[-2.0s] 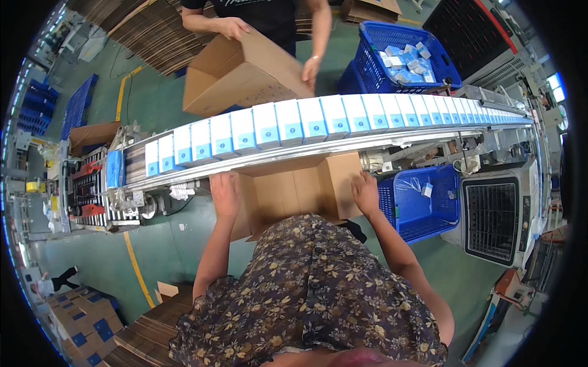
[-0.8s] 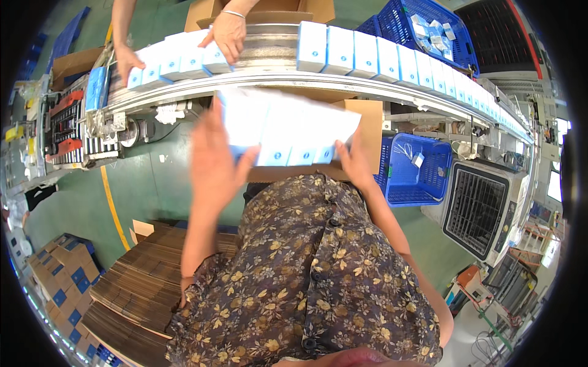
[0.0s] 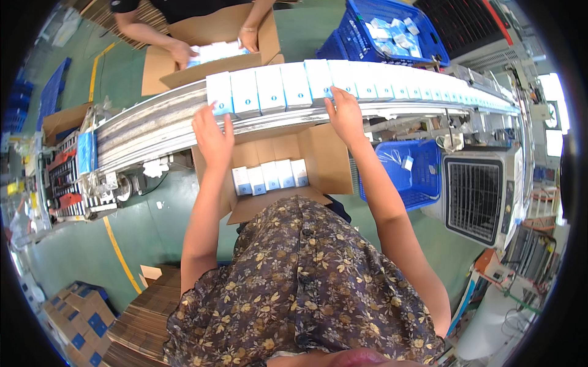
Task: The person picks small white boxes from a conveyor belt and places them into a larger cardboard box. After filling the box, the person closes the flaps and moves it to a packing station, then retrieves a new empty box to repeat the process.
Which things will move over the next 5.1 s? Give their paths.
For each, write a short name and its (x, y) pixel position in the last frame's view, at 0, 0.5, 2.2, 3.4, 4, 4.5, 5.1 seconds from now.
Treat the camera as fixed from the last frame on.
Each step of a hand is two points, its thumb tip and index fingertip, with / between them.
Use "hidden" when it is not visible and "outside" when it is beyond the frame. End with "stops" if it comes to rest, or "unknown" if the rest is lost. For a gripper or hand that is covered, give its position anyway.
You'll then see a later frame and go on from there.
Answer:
row of five white-and-blue boxes: (270, 89) (233, 91) (266, 151) (266, 151) (266, 151) hidden hidden
row of five white-and-blue boxes: (384, 81) (384, 81) (274, 89) (272, 180) (270, 186) stops
row of five white-and-blue boxes: hidden hidden (379, 77) (379, 77) (252, 89) (256, 159) (263, 157)
left hand: (228, 119)/(217, 107) (199, 107)/(178, 105) (252, 141)/(249, 128) (254, 195)/(252, 191) (223, 100)/(198, 103) (234, 192)/(188, 180) (267, 182)/(261, 156)
right hand: (324, 104)/(333, 90) (273, 91)/(307, 65) (327, 94)/(334, 80) (343, 136)/(348, 126) (285, 81)/(310, 65) (309, 172)/(337, 151) (276, 167)/(278, 148)

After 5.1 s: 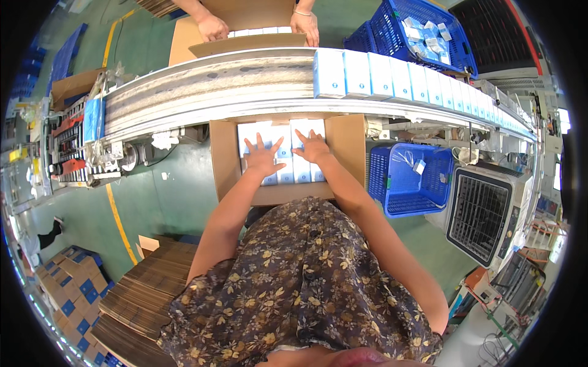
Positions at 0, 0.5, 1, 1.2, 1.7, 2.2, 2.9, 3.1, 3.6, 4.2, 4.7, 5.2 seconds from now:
brown cardboard box: (287, 158) (287, 158) (287, 158) (287, 158) (287, 158) (287, 158) (287, 158) (287, 158) (287, 156) (275, 156) (241, 163) (183, 188)
row of five white-and-blue boxes: (380, 76) (348, 74) (284, 63) (287, 125) (287, 170) (287, 174) (287, 174) (287, 174) (287, 174) hidden hidden hidden
row of five white-and-blue boxes: hidden (447, 87) (447, 87) (447, 87) (447, 87) (382, 70) (281, 139) (279, 140) (287, 138) (285, 136) hidden hidden
left hand: (282, 166)/(280, 139) (306, 116)/(311, 103) (232, 77)/(198, 66) (214, 150)/(160, 119) (265, 190)/(258, 183) (316, 80)/(301, 66) (259, 163)/(214, 142) (266, 152)/(227, 140) (262, 151)/(258, 149) (273, 136)/(270, 115) (219, 165)/(196, 169) (169, 179)/(171, 182)
right hand: (293, 152)/(297, 133) (397, 90)/(409, 79) (337, 76)/(369, 52) (348, 139)/(391, 106) (377, 141)/(382, 133) (397, 71)/(412, 69) (332, 158)/(371, 135) (313, 144)/(347, 126) (326, 154)/(332, 131) (321, 152)/(339, 127) (286, 169)/(294, 149) (263, 149)/(253, 151)

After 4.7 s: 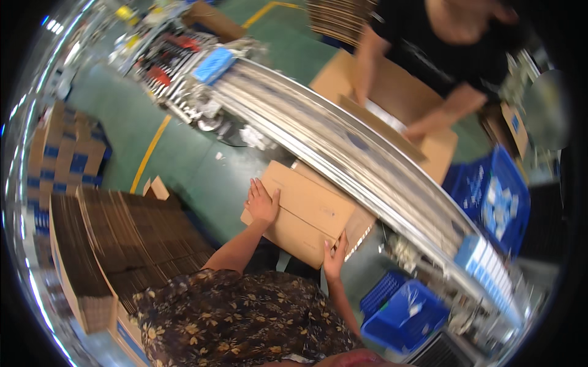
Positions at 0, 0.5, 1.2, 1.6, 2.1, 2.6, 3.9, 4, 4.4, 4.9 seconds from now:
brown cardboard box: (303, 211) (241, 185) (123, 101) (150, 47) (131, 38) (110, 64) hidden hidden hidden hidden
brown cardboard box: hidden hidden hidden hidden hidden (52, 241) (57, 223) (64, 221) (253, 249) (337, 302)
left hand: (279, 193)/(259, 179) (229, 165)/(227, 167) (127, 101)/(123, 109) (183, 70)/(183, 61) (163, 86)/(166, 81) (94, 154)/(90, 151) (73, 232)/(69, 221) (87, 224)/(83, 216) (185, 230)/(199, 223) (288, 257)/(307, 253)
right hand: (326, 241)/(344, 230) (318, 209)/(309, 203) (192, 104)/(189, 111) (207, 67)/(212, 71) (192, 49)/(198, 53) (197, 97)/(200, 103) (283, 229)/(287, 228) (312, 256)/(316, 258) (317, 299)/(317, 301) (358, 292)/(374, 285)

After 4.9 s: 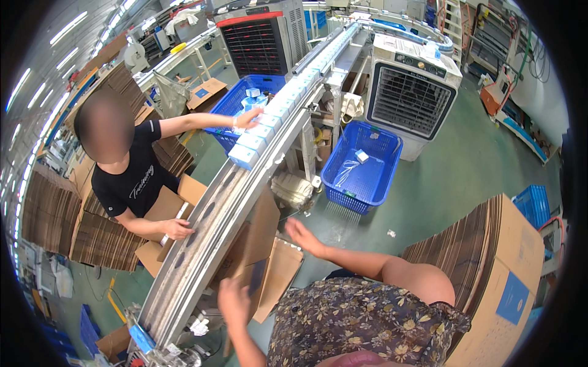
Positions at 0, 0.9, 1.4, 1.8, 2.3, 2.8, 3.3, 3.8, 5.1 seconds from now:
brown cardboard box: (250, 252) (234, 274) (252, 230) (246, 232) (242, 239) (238, 288) (246, 261) (254, 260) (253, 270)
row of five white-and-blue boxes: hidden hidden hidden hidden hidden hidden (258, 118) (258, 118) (257, 141)
left hand: (245, 290)/(239, 278) (218, 299)/(214, 285) (215, 245)/(210, 228) (268, 236)/(262, 220) (219, 232)/(204, 219) (220, 330)/(208, 328) (228, 304)/(228, 303) (234, 308)/(223, 302) (233, 224)/(233, 223)
right hand: (287, 232)/(288, 220) (248, 235)/(262, 207) (272, 245)/(260, 229) (281, 245)/(282, 243) (260, 223)/(256, 210) (268, 258)/(276, 259) (240, 296)/(237, 291) (288, 233)/(272, 223) (267, 127)/(273, 118)

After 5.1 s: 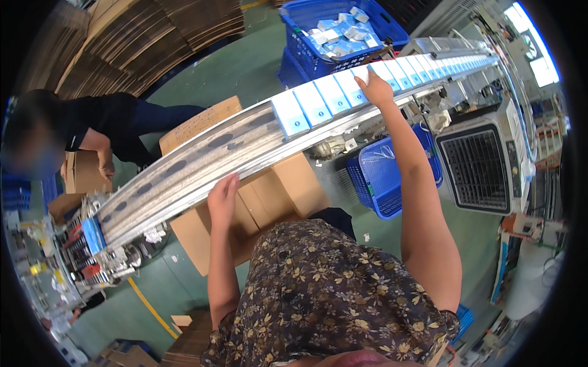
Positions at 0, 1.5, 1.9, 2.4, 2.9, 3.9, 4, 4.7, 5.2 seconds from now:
brown cardboard box: (253, 209) (253, 209) (253, 209) (253, 209) (253, 209) (253, 209) (253, 209) (266, 216) (258, 218)
row of five white-and-blue boxes: (333, 95) (250, 225) (268, 215) stops
row of five white-and-blue boxes: (410, 72) (410, 72) (332, 96) (200, 154) (210, 226) (237, 212) (239, 212) (250, 198) (260, 194)
left hand: (234, 181)/(234, 175) (229, 255)/(228, 232) (246, 223)/(248, 219) (179, 178)/(160, 181) (200, 261)/(175, 254) (226, 236)/(231, 214) (228, 238)/(232, 216) (243, 251)/(251, 245) (232, 244)/(231, 234)
right hand: (355, 80)/(369, 73) (325, 181)/(325, 175) (361, 85)/(374, 82) (236, 142)/(254, 112) (258, 239)/(270, 211) (242, 194)/(249, 184) (242, 197)/(250, 189) (228, 228)/(243, 209) (227, 211)/(242, 200)

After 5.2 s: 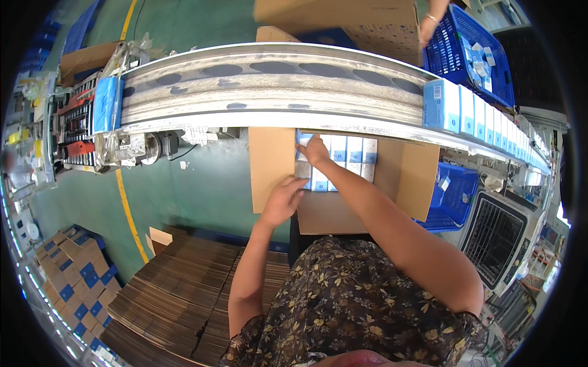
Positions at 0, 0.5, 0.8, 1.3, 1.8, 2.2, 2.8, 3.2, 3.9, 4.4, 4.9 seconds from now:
row of five white-and-blue boxes: (479, 117) (479, 117) (479, 117) (479, 117) (380, 84) (363, 71) (340, 177) (334, 185) stops
row of five white-and-blue boxes: hidden hidden hidden hidden (477, 114) (477, 114) (477, 114) (412, 91) (399, 88) (336, 151) (332, 151)
left hand: (300, 192)/(307, 181) (292, 186)/(301, 175) (301, 186)/(308, 174) (303, 180)/(307, 170) (337, 78)/(312, 60) (328, 71)/(287, 52) (321, 202)/(310, 187) (340, 158)/(337, 153) (356, 95)/(289, 51) (314, 197)/(300, 163) (323, 168)/(315, 157)
right hand: (294, 147)/(313, 143) (287, 148)/(308, 137) (298, 152)/(317, 140) (310, 158)/(312, 151) (434, 109)/(447, 97) (422, 95)/(445, 79) (408, 189)/(411, 178) (463, 131)/(469, 122) (459, 129)/(492, 110) (374, 191)/(382, 170) (362, 163)/(359, 150)

